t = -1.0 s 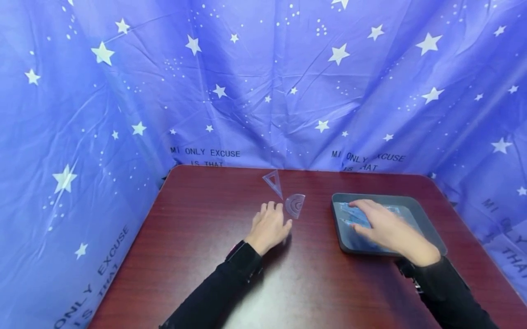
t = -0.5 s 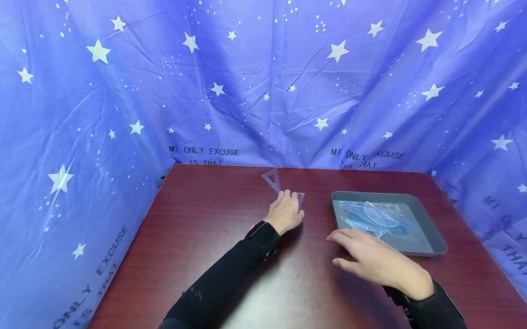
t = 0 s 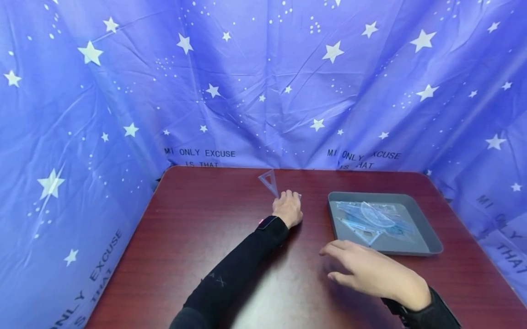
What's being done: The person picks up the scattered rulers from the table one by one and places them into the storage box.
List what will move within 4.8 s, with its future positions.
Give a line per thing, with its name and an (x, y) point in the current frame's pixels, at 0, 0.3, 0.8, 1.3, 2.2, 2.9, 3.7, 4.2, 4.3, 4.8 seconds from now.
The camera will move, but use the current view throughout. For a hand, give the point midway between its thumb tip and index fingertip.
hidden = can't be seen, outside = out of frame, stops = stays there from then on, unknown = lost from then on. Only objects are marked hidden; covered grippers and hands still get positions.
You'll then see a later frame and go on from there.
clear plastic protractor: (294, 203) (295, 203) (293, 203) (289, 202) (299, 218) (306, 234) (310, 239) (324, 233) (328, 233) (354, 219)
left hand: (301, 206) (301, 203) (299, 204) (295, 208) (305, 220) (308, 228) (312, 231) (296, 228) (292, 228) (286, 231)
right hand: (327, 266) (327, 267) (329, 268) (328, 263) (311, 225) (306, 232) (311, 231) (327, 227) (331, 226) (354, 214)

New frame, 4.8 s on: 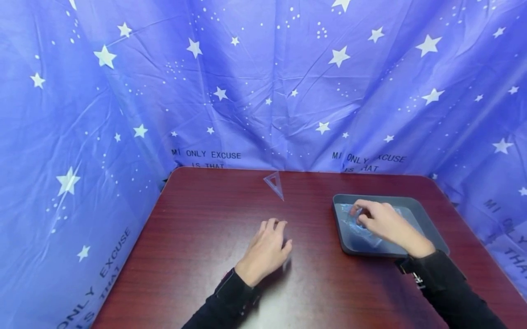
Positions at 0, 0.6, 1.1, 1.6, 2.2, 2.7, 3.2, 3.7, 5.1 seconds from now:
clear plastic protractor: (359, 220) (375, 223) (378, 222) (379, 222) hidden hidden hidden hidden hidden
left hand: (292, 232) (290, 238) (290, 238) (288, 234) (284, 210) (286, 191) (284, 182) (282, 187) (277, 197)
right hand: (360, 216) (373, 220) (381, 224) (377, 221) (349, 233) (332, 257) stops

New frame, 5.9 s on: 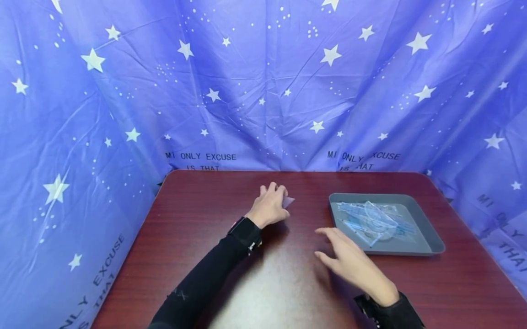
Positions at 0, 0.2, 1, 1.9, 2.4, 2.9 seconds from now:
clear triangular ruler: (280, 201) (287, 205) (305, 221) (318, 235) (356, 215) (375, 218)
left hand: (290, 206) (295, 210) (311, 219) (310, 229) (290, 234) (269, 235)
right hand: (320, 243) (319, 240) (317, 224) (326, 221) (363, 203) (381, 210)

